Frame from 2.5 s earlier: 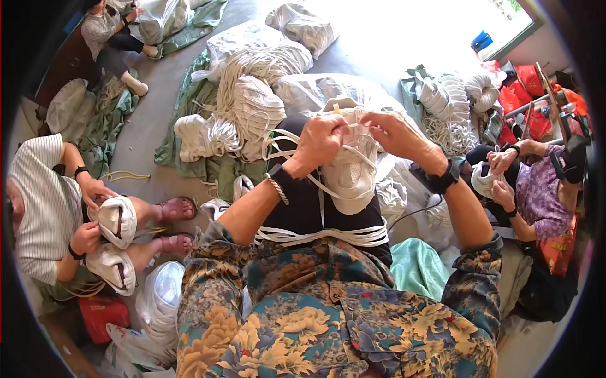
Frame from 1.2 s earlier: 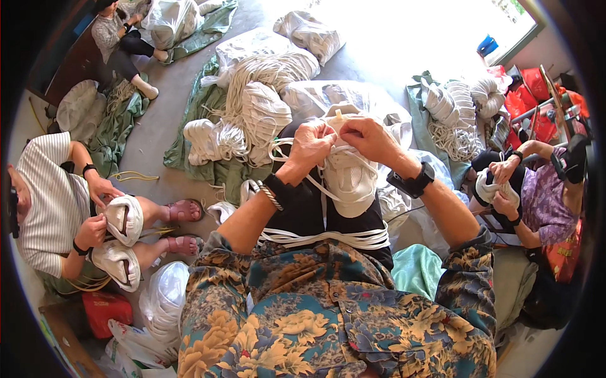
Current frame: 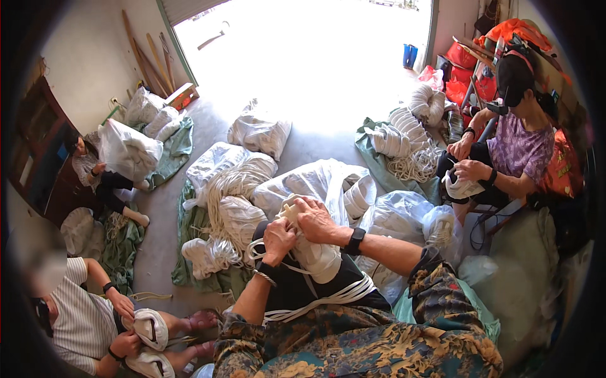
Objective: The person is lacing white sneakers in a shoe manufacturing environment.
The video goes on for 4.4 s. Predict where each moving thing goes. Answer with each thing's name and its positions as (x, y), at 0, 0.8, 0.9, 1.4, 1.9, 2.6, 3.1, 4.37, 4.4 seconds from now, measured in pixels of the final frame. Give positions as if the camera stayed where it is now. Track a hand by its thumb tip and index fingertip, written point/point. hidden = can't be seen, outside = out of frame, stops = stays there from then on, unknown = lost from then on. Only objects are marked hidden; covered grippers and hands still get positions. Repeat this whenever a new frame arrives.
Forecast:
white sneaker upper: (314, 248) (307, 229) (307, 229) (314, 242) (316, 243) (315, 242) (317, 242) stops
white shoelace: (305, 241) (290, 237) (275, 241) (310, 234) (309, 235) (307, 233) (310, 234) (307, 223) (308, 222)
left hand: (293, 226)/(287, 227) (295, 265)/(301, 258) (290, 247)/(294, 246) (286, 225)/(286, 222) (296, 226)/(295, 226) (289, 225)/(289, 224) (296, 221)/(294, 220) (217, 265)/(213, 262) (224, 257)/(219, 253)
right hand: (305, 225)/(299, 208) (246, 259)/(239, 252) (274, 215)/(270, 210) (306, 212)/(304, 209) (305, 218)/(304, 217) (308, 215)/(308, 215) (304, 216)/(304, 215) (477, 122)/(477, 124) (470, 127)/(469, 128)

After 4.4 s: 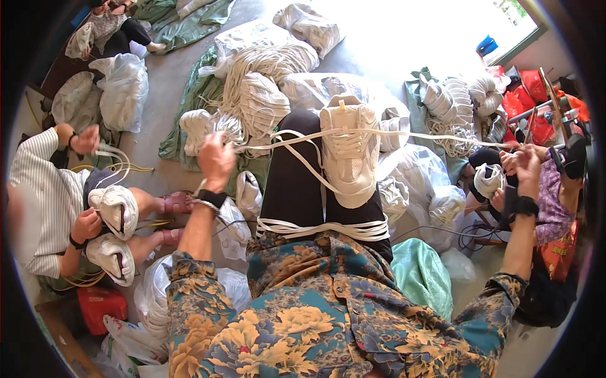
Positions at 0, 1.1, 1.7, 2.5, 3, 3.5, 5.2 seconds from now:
white shoelace: (348, 134) (341, 137) (339, 133) (339, 136) (340, 136) (341, 141) (334, 150)
left hand: (229, 142)/(225, 135) (322, 142)/(321, 144) (229, 139)/(238, 144) (140, 211)/(141, 208) (303, 127)/(307, 133) (315, 135)/(314, 135) (321, 137)/(317, 142)
right hand: (524, 143)/(522, 143) (361, 124)/(367, 123) (511, 141)/(509, 138) (366, 129)/(363, 129) (364, 125)/(365, 124) (345, 115)/(344, 113) (331, 134)/(329, 132)

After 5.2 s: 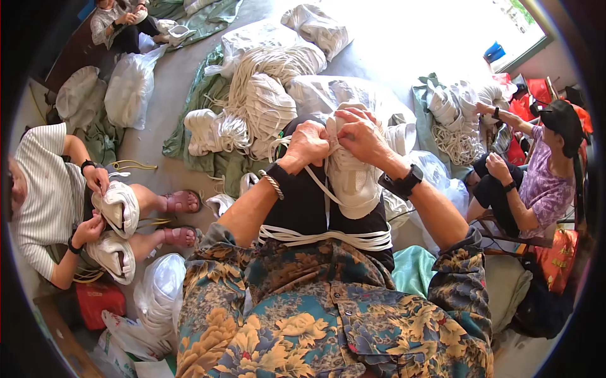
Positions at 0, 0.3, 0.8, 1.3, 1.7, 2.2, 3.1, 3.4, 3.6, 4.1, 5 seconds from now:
white shoelace: (345, 156) (343, 156) (364, 150) (364, 149) (345, 134) (357, 136) (353, 139) (352, 137) (355, 137) (354, 145) (344, 147)
left hand: (332, 143)/(328, 147) (330, 138)/(327, 136) (369, 142)/(370, 143) (365, 130)/(363, 131) (275, 117)/(272, 122) (272, 112)/(279, 111) (155, 162)/(159, 160) (180, 148)/(183, 147) (272, 115)/(274, 112) (329, 133)/(328, 140) (329, 131)/(336, 117)
right hand: (342, 139)/(340, 138) (347, 135)/(347, 133) (377, 136)/(370, 126) (373, 133)/(372, 127) (366, 129)/(361, 121) (439, 76)/(436, 80) (463, 86)/(459, 85) (515, 110)/(512, 108) (527, 136)/(523, 134) (480, 157)/(477, 153) (341, 127)/(342, 126)

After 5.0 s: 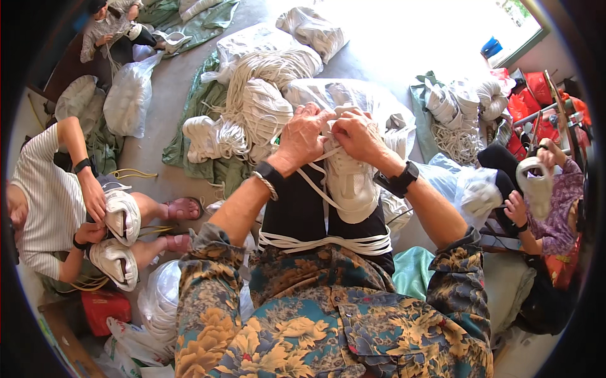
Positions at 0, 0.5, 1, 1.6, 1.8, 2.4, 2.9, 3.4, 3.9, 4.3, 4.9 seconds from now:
white shoelace: (341, 151) (338, 153) (357, 149) (358, 152) (362, 150) (343, 139) (352, 143) (349, 141) (352, 145) (348, 148) (347, 154)
left hand: (325, 136)/(332, 122) (320, 138)/(325, 129) (348, 131)/(351, 132) (351, 131)/(357, 127) (354, 130)/(360, 129) (277, 124)/(276, 127) (272, 125)/(275, 122) (225, 142)/(229, 141) (323, 126)/(324, 134) (320, 138)/(320, 143) (320, 132)/(323, 134)
right hand: (337, 132)/(338, 130) (344, 129)/(343, 127) (375, 132)/(375, 129) (369, 132)/(364, 122) (370, 134)/(359, 122) (366, 129)/(363, 124) (399, 87)/(390, 93) (433, 91)/(424, 92) (423, 106)/(417, 108) (350, 119)/(348, 118) (335, 131)/(338, 130)

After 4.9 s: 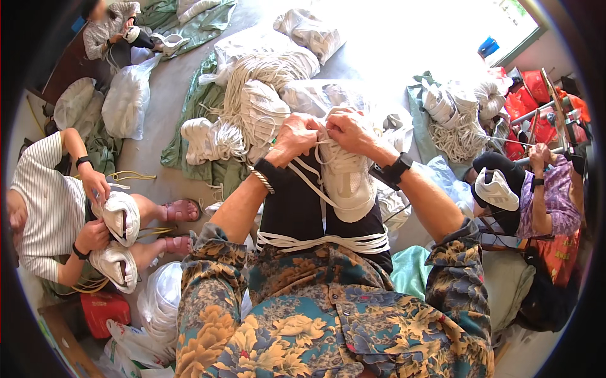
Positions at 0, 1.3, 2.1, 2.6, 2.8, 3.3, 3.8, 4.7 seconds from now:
left hand: (315, 132)/(319, 134) (352, 124)/(356, 123) (283, 135)/(280, 130) (334, 149)/(330, 145) (327, 152)/(326, 148) (327, 146)/(329, 138) stops
right hand: (331, 131)/(333, 130) (366, 128)/(366, 126) (369, 116)/(366, 111) (358, 124)/(358, 124) (365, 116)/(364, 113) (359, 140)/(360, 136) (363, 126)/(363, 123) (356, 111)/(355, 107)

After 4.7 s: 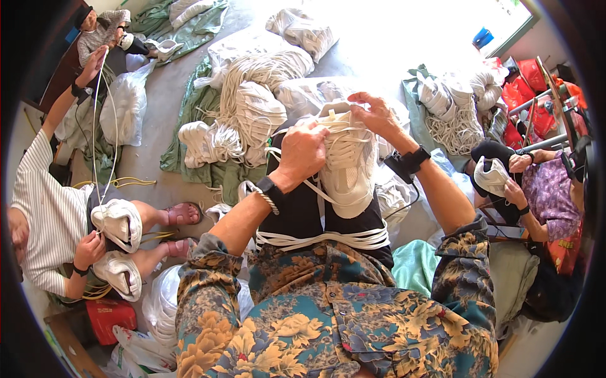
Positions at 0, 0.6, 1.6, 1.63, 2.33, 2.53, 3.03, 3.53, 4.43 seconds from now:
white sneaker upper: (347, 163) (342, 163) (422, 153) (418, 153) hidden hidden hidden hidden (423, 213)
white shoelace: (343, 142) (338, 141) (443, 140) (440, 139) hidden hidden hidden hidden (424, 204)
white sneaker upper: hidden hidden (357, 156) (346, 148) (356, 148) (357, 153) (368, 160) (345, 164) (358, 153)
white shoelace: (315, 189) (315, 189) (315, 189) (315, 189) (315, 189) (315, 189) (315, 189) (277, 173) (406, 192)
left hand: (320, 142)/(322, 137) (301, 146)/(313, 134) (345, 123)/(329, 112) (332, 118)/(320, 108) (329, 103)/(323, 100) (342, 108)/(317, 104) (372, 150)/(336, 132) (324, 175)/(323, 181) (337, 198)/(358, 175)
right hand: (348, 107)/(347, 103) (353, 105)/(349, 104) (435, 113)/(422, 108) (434, 112)/(421, 107) (377, 124)/(370, 116) (390, 108)/(381, 111) (383, 110)/(374, 99) (339, 115)/(336, 102) (362, 203)/(349, 202)

